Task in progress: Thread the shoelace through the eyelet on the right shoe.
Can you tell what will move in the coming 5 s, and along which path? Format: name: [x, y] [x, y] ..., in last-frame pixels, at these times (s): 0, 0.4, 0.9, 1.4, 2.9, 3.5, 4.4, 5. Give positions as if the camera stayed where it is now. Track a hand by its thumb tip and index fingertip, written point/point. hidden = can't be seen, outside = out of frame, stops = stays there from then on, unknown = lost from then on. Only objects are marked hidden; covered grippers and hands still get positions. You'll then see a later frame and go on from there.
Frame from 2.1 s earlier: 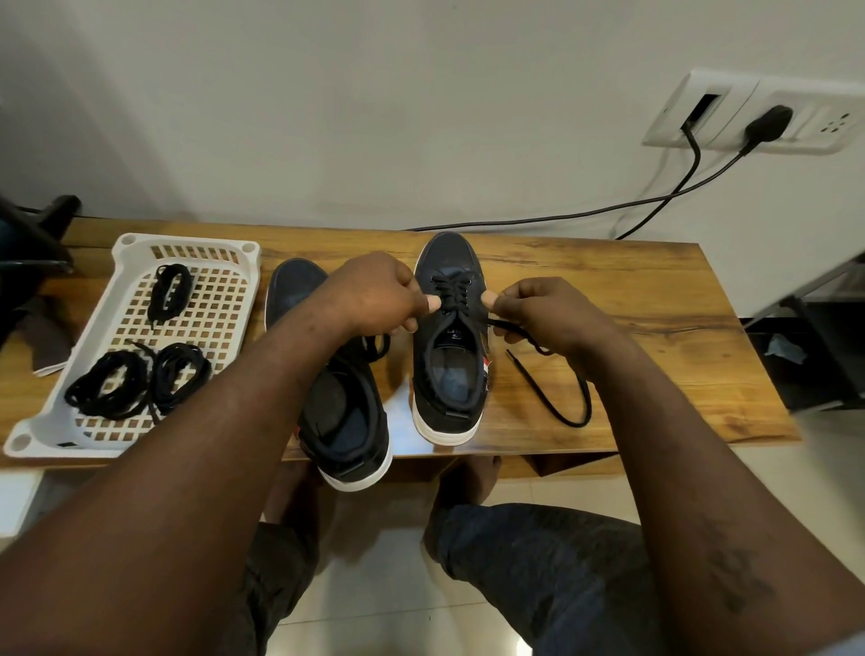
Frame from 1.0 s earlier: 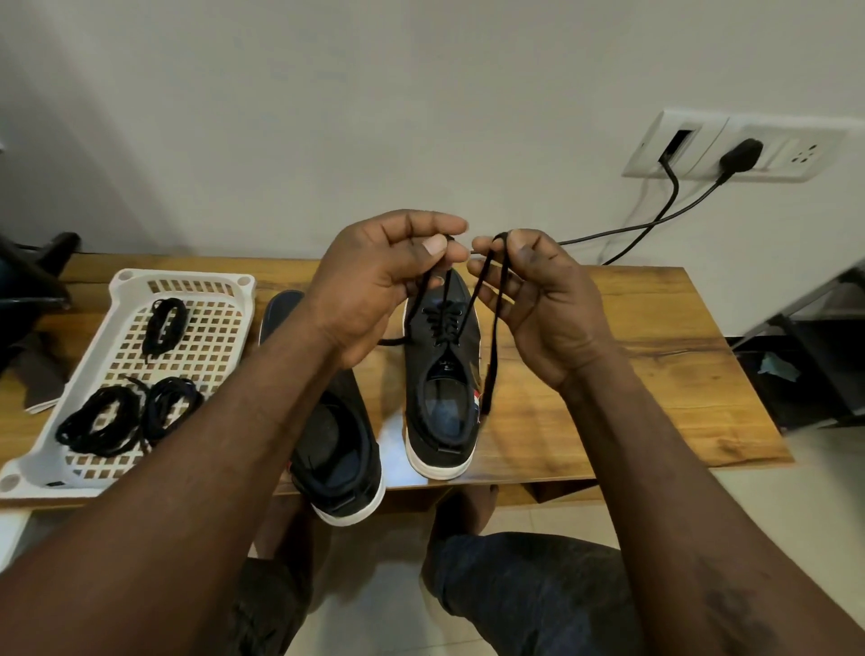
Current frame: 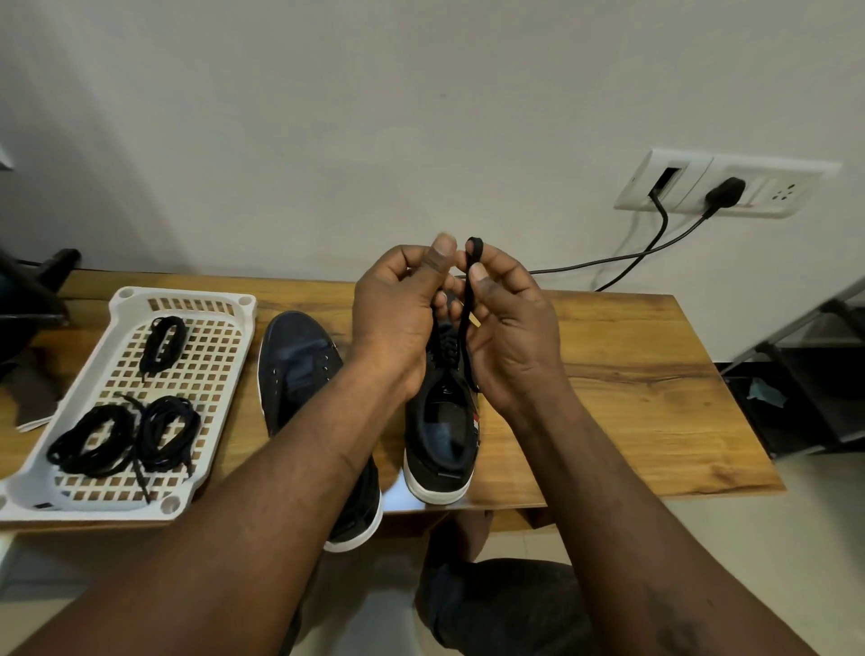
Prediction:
black shoelace: [466, 291] [461, 282] [459, 292] [465, 313] [443, 309] [445, 359] stops
left hand: [449, 241]/[452, 265] [448, 253]/[458, 271] [448, 252]/[446, 259] [461, 287]/[458, 278] [398, 287]/[392, 296] [382, 344]/[388, 332] [394, 350]/[392, 342] [372, 346]/[371, 341]
right hand: [467, 274]/[464, 254] [461, 279]/[469, 264] [463, 284]/[453, 268] [477, 277]/[486, 276] [522, 289]/[504, 293] [526, 323]/[517, 328] [489, 383]/[497, 376] [507, 374]/[511, 372]

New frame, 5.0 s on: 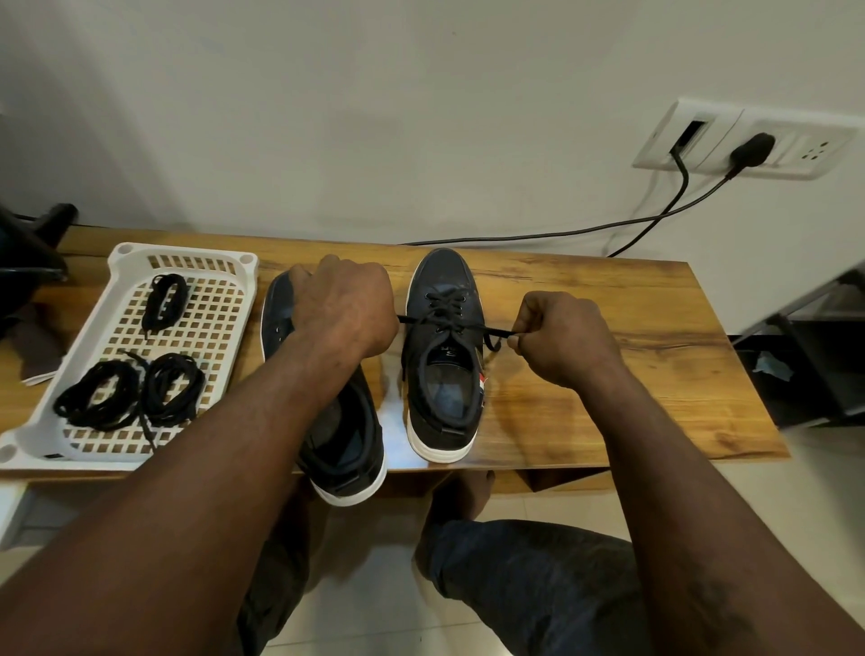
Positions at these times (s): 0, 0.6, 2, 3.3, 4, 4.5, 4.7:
black sneaker with white sole (right foot): [443, 356] [443, 356] [443, 356] [419, 385] [317, 374] stops
black sneaker with white sole (left foot): [338, 406] [338, 406] [338, 406] [338, 406] [239, 427] [247, 396] [257, 390]
black shoelace: [450, 323] [453, 327] [462, 357] [441, 331] [440, 310] stops
left hand: [376, 306]/[375, 301] [408, 316]/[413, 325] [434, 340]/[440, 348] [420, 371]/[425, 369] [294, 344]/[266, 347] [283, 329]/[287, 313] [243, 304]/[242, 312]
right hand: [513, 338]/[518, 335] [480, 343]/[482, 327] [458, 339]/[465, 340] [455, 358]/[462, 352] [306, 369]/[323, 336] [313, 342]/[317, 334] [298, 331]/[312, 328]

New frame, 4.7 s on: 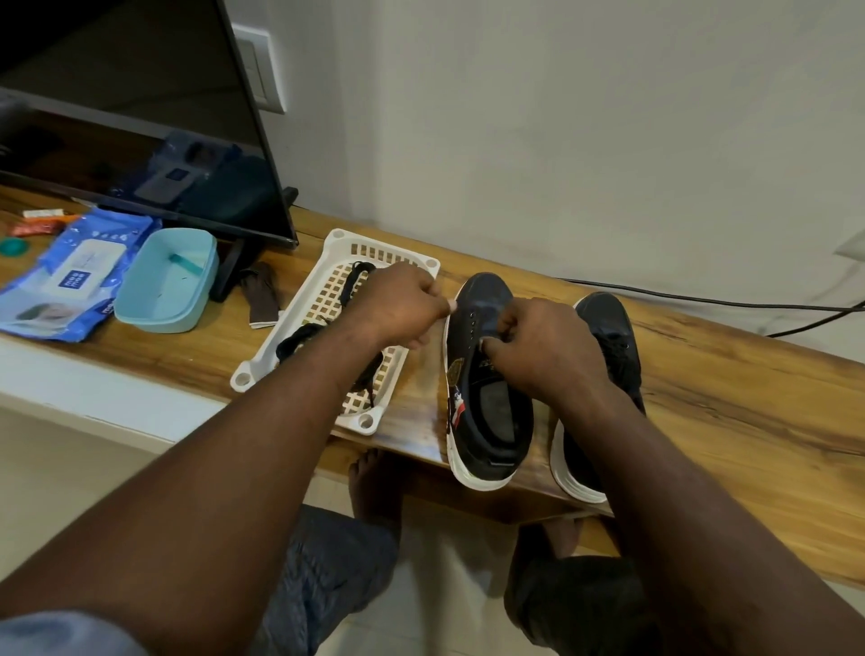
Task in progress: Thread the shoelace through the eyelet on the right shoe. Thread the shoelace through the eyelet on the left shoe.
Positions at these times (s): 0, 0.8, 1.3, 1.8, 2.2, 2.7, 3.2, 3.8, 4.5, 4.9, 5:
black shoelace: [354, 280] [444, 264] [507, 252] [544, 310] [547, 331] [542, 357] [538, 365] [535, 369] [539, 378] stops
left hand: [449, 304]/[445, 310] [386, 309]/[387, 303] [504, 256]/[497, 247] [463, 244]/[479, 227] [537, 255]/[537, 238] [503, 309]/[513, 306] [516, 325]/[521, 322] [506, 326]/[521, 320] [507, 326]/[515, 318] [508, 323]/[518, 329] [509, 321]/[516, 328]
right hand: [489, 339]/[502, 339] [489, 330]/[499, 334] [510, 267]/[514, 268] [598, 314]/[594, 295] [566, 276]/[547, 287] [560, 320]/[553, 322] [538, 331]/[538, 331] [535, 322]/[535, 332] [534, 325]/[526, 328] stops

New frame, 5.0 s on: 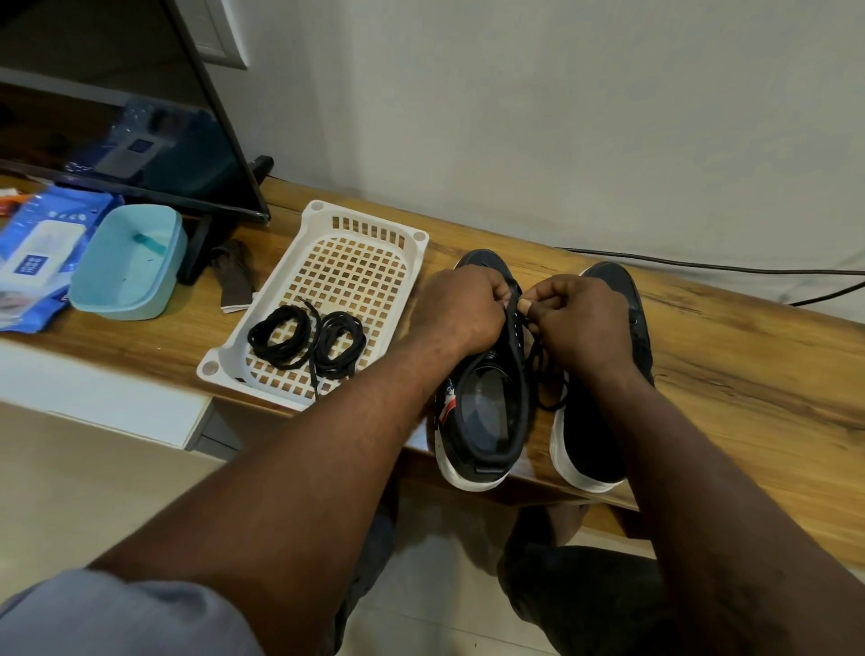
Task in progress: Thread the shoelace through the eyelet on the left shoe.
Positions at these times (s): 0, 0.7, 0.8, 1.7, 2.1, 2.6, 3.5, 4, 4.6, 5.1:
black shoelace: [538, 358] [524, 321] [529, 319] [452, 297] [448, 294] [450, 292] [452, 298] [448, 301] [434, 286] [458, 278]
left hand: [503, 297]/[510, 305] [493, 248]/[503, 250] [498, 245]/[506, 250] [425, 298]/[433, 295] [429, 295]/[438, 296] [429, 296]/[437, 295] [437, 304]/[442, 305] [437, 297]/[441, 298] [384, 218]/[396, 221] [434, 243]/[441, 244]
right hand: [524, 300]/[524, 303] [512, 269]/[509, 270] [527, 260]/[522, 261] [467, 292]/[466, 303] [463, 278]/[461, 292] [462, 278]/[459, 290] [466, 288]/[459, 294] [464, 289]/[459, 295] [495, 279]/[492, 270] [475, 334]/[510, 287]

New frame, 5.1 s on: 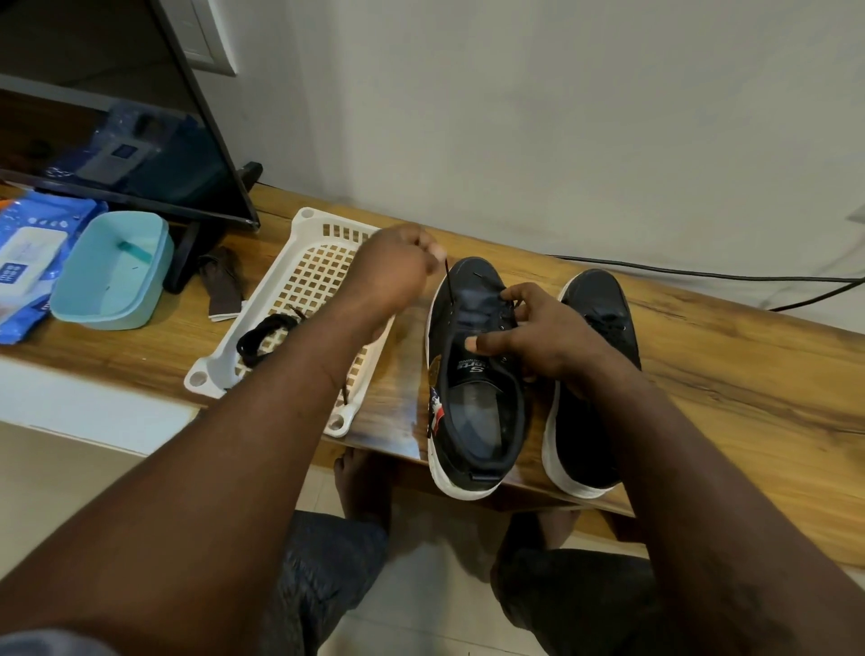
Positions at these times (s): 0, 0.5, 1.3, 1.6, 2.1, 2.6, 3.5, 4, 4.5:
black sneaker with white sole (left foot): [474, 379] [476, 378] [513, 387] stops
black shoelace: [450, 287] [454, 296] [516, 302] [516, 301] [523, 289] [535, 292] outside hidden hidden
left hand: [426, 251]/[433, 253] [441, 279]/[443, 291] [449, 240]/[452, 257] [413, 185]/[413, 204] [448, 309]/[429, 321] [475, 243]/[454, 269] unknown
right hand: [468, 342]/[501, 295] [467, 333]/[507, 299] [539, 254]/[541, 247] [587, 225]/[581, 214] [614, 197]/[598, 183] [614, 206]/[594, 200] unknown

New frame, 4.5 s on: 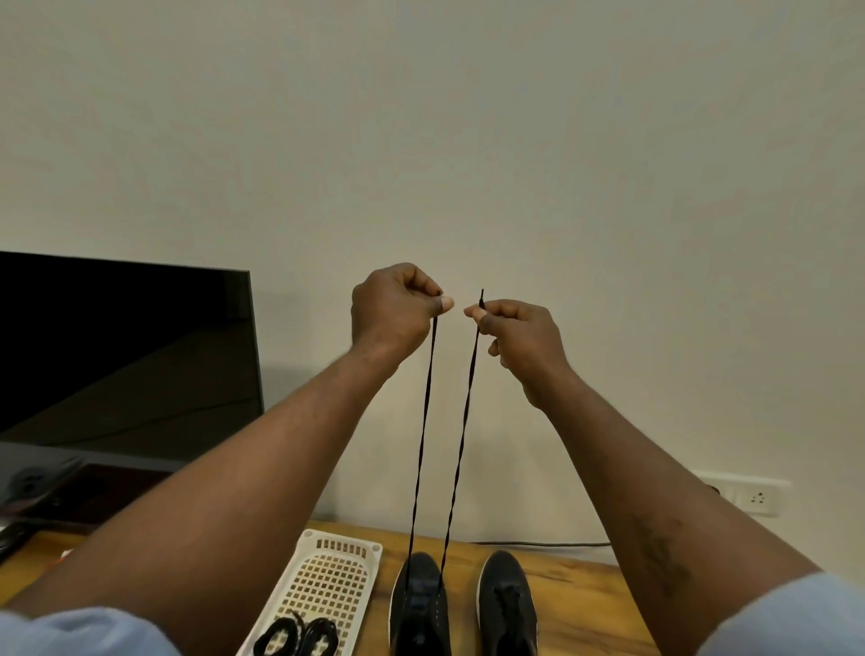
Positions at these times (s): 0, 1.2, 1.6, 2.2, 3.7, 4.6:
black sneaker with white sole (left foot): [419, 615] [419, 615] [419, 615] [419, 615] [434, 643] [436, 645]
black shoelace: [443, 436] [443, 436] [439, 435] [432, 472] [441, 585] [445, 585]
left hand: [449, 299]/[435, 296] [461, 290]/[454, 281] [455, 288]/[446, 277] [439, 371]/[436, 364] [417, 567]/[425, 573] [429, 571]/[428, 575]
right hand: [480, 310]/[470, 313] [472, 292]/[458, 297] [467, 288]/[451, 290] [456, 372]/[439, 374] [456, 574]/[450, 582] [460, 573]/[453, 569]

